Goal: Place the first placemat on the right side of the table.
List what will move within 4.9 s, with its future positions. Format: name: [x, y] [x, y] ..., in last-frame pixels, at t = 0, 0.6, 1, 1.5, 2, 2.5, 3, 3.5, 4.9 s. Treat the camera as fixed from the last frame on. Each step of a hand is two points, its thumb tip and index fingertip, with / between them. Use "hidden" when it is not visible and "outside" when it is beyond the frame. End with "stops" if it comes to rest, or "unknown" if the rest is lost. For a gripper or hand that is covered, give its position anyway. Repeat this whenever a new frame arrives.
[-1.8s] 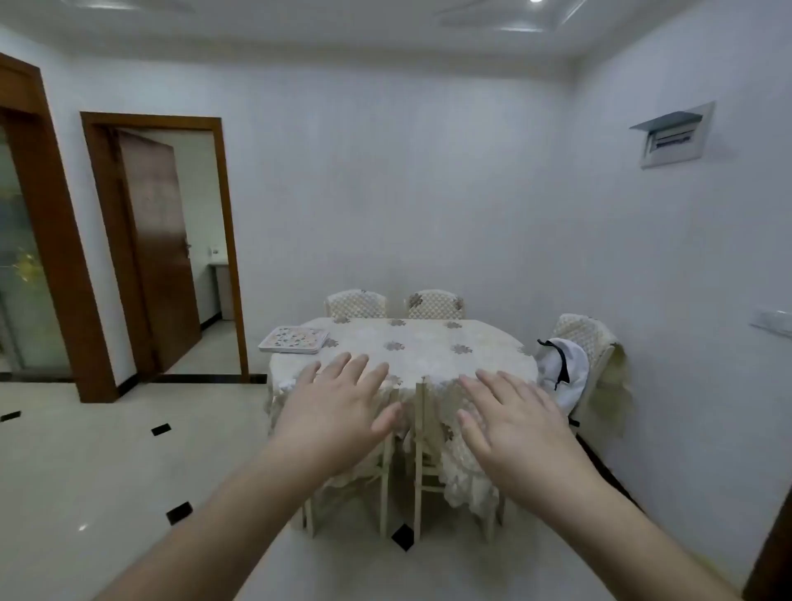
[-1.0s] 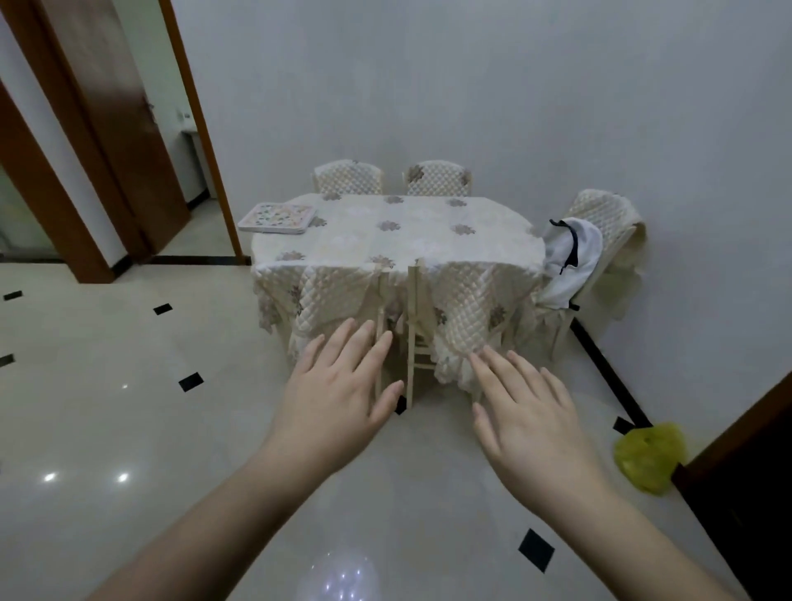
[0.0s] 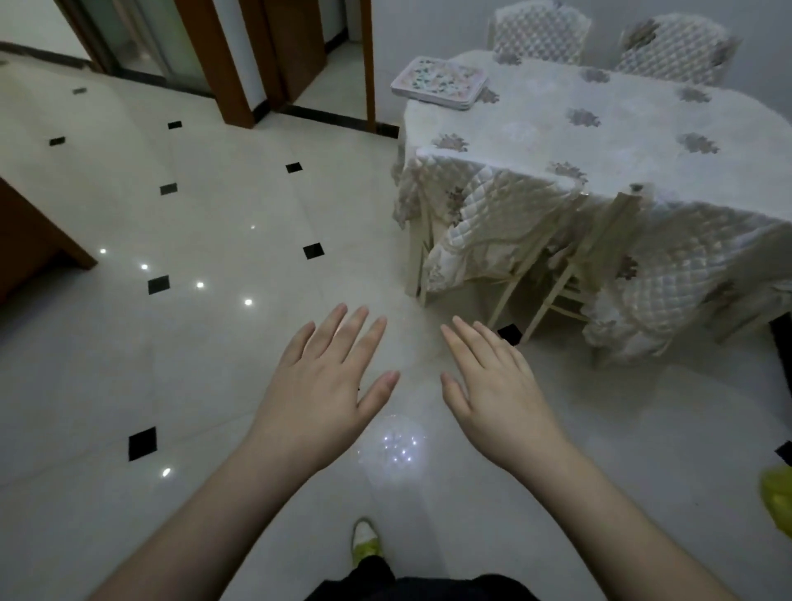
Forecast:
left hand: [393, 368]/[379, 322] [290, 275]/[287, 252] [313, 204]/[307, 192] [287, 166]/[282, 159] [253, 119]/[253, 117] [297, 80]/[299, 81] [316, 42]/[318, 44] [325, 16]/[336, 21] [433, 43]/[448, 51]
right hand: [445, 372]/[444, 326] [336, 285]/[338, 259] [361, 216]/[359, 207] [319, 164]/[318, 161] [288, 129]/[294, 129] [327, 88]/[334, 91] [340, 57]/[347, 60] [346, 40]/[358, 47] [426, 57]/[441, 68]

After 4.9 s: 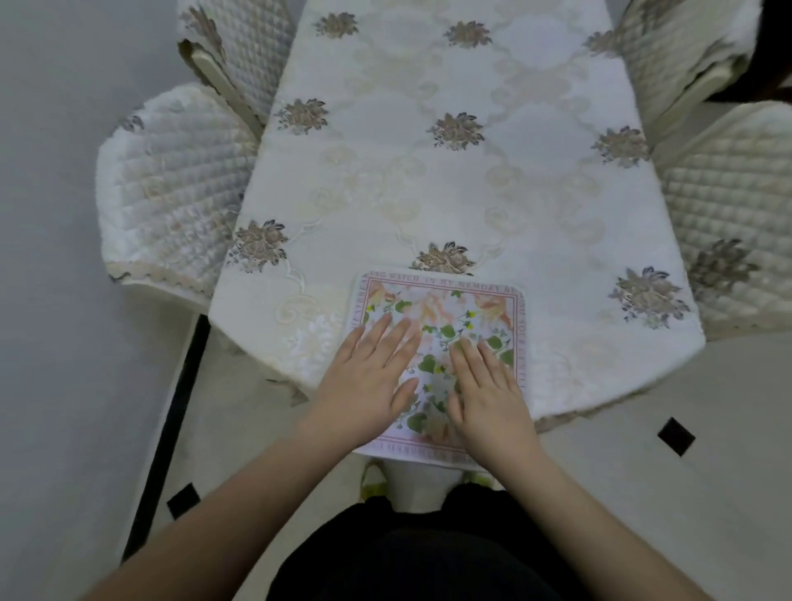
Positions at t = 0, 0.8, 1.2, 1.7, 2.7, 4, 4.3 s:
pink-bordered floral placemat: [432, 363] [431, 366] [433, 366] [432, 365] [483, 376] [707, 407] [722, 351]
left hand: [412, 377]/[408, 337] [386, 377]/[374, 328] [373, 370]/[363, 335] [359, 357]/[336, 321] [390, 349]/[393, 327] [605, 381]/[602, 355] [627, 323]/[625, 301]
right hand: [453, 389]/[456, 349] [484, 384]/[506, 347] [489, 388]/[512, 354] [505, 386]/[536, 347] [589, 428]/[613, 395] outside outside

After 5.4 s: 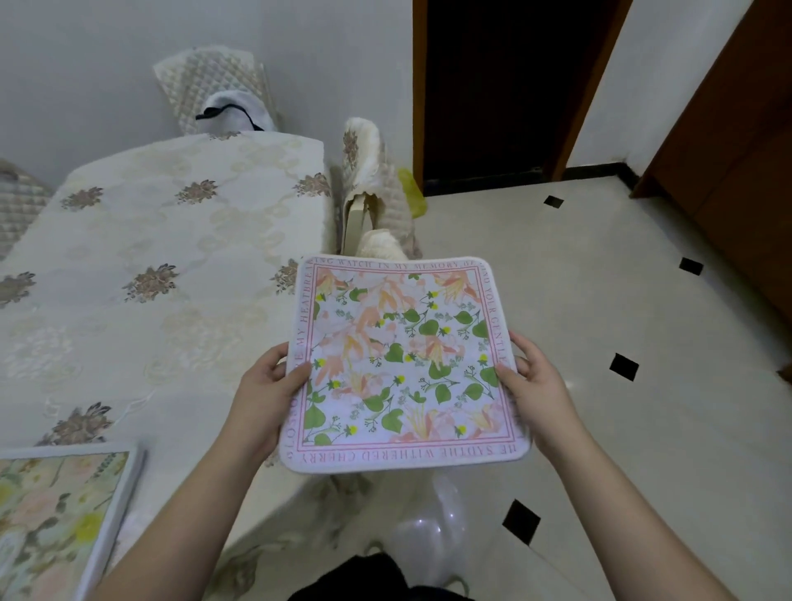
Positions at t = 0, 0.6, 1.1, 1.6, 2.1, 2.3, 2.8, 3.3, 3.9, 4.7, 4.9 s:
pink-bordered floral placemat: [400, 358] [342, 276] [276, 273] [258, 310] [245, 356] [247, 355] [247, 359] stops
left hand: [311, 365]/[311, 350] [269, 311]/[264, 299] [223, 335]/[215, 331] [224, 389]/[226, 386] [227, 437]/[223, 430] [232, 434]/[228, 433] [233, 433]/[224, 445] [240, 432]/[225, 451] [213, 396]/[195, 411] [202, 415]/[163, 437] [222, 388]/[192, 403]
right hand: [491, 368]/[498, 332] [420, 256]/[412, 228] [328, 230]/[311, 209] [279, 258]/[261, 251] [258, 297]/[251, 298] [259, 299]/[252, 301] [261, 305]/[255, 307] [264, 310]/[258, 313] [220, 333]/[197, 330] [219, 322]/[201, 313] [233, 345]/[208, 339]

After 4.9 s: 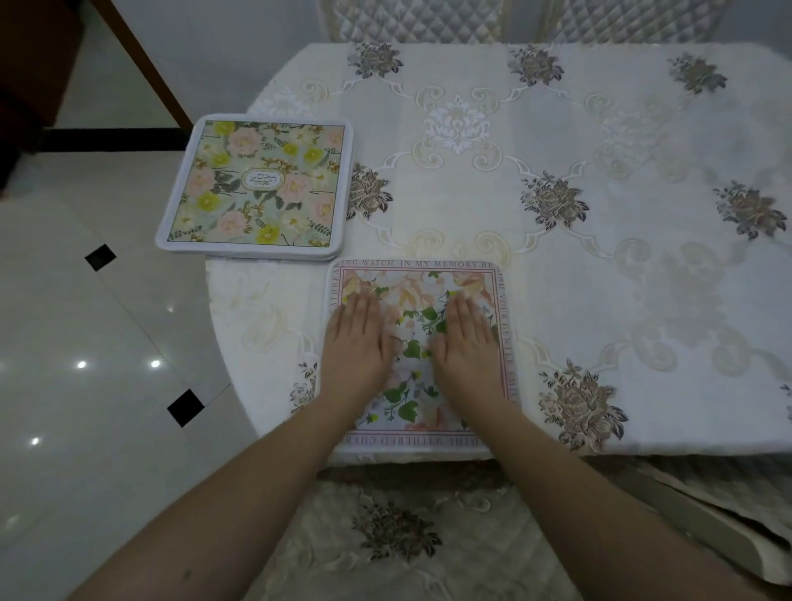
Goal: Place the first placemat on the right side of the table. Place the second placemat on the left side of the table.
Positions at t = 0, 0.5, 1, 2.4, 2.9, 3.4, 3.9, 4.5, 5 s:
left hand: [384, 327]/[371, 295] [387, 386]/[376, 343] [352, 403]/[343, 356] outside outside outside outside [76, 201]/[103, 176] [185, 157]/[215, 147]
right hand: [441, 331]/[454, 296] [433, 377]/[445, 336] [468, 383]/[487, 343] outside/[99, 590] [17, 571]/[55, 499] [26, 407]/[65, 358] outside/[44, 273] [112, 215]/[152, 200] [207, 187]/[243, 186]

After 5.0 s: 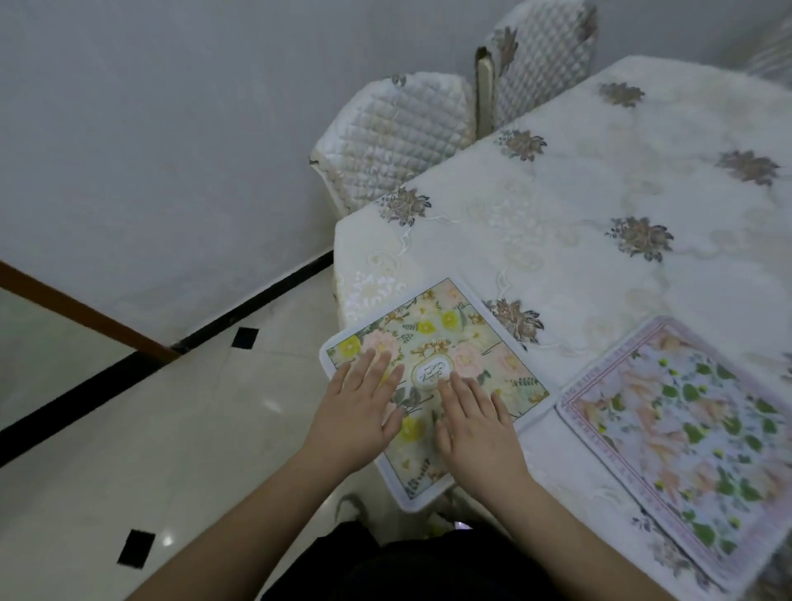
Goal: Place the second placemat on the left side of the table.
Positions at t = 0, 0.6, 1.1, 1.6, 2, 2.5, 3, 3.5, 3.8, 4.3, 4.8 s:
green and yellow floral placemat: [432, 372] [432, 372] [432, 372] [433, 371] [429, 371] [426, 372] [389, 328] [261, 279] [175, 248] [179, 222] [238, 158]
left hand: [399, 407]/[392, 374] [377, 367]/[395, 339] [392, 374]/[413, 354] [396, 345]/[406, 311] [391, 329]/[403, 303] [378, 323]/[385, 312] [319, 293]/[326, 281] [196, 259]/[197, 249] [109, 233]/[117, 227] [117, 213]/[124, 205] [180, 146]/[186, 139]
right hand: [442, 421]/[445, 393] [412, 406]/[444, 386] [422, 427]/[457, 413] [427, 423]/[489, 420] [434, 425]/[498, 425] [463, 436]/[500, 425] [450, 388]/[470, 368] [322, 320]/[342, 298] [228, 280]/[249, 260] [228, 248]/[248, 231] [284, 182]/[302, 170]

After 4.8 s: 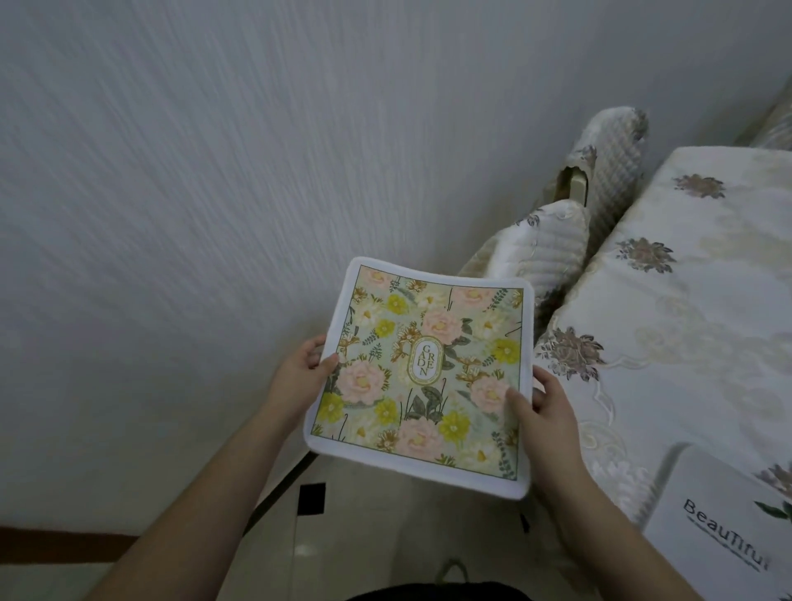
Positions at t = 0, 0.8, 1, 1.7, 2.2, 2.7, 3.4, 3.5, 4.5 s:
green and yellow floral placemat: [424, 361] [466, 257] [475, 239] [601, 268] [648, 304] [621, 320] [614, 339] stops
left hand: [337, 356]/[337, 342] [396, 240]/[402, 231] [412, 214]/[418, 205] [560, 208]/[574, 203] [630, 241]/[642, 242] [645, 270]/[649, 272] [650, 292]/[640, 295] [649, 293]/[637, 295] [665, 335]/[694, 353]
right hand: [511, 390]/[521, 366] [534, 290]/[552, 276] [535, 280]/[559, 268] [637, 342]/[671, 342] [647, 370]/[680, 383] [591, 367]/[607, 382] [587, 391]/[587, 387] [586, 391]/[586, 396] [671, 357]/[706, 375]

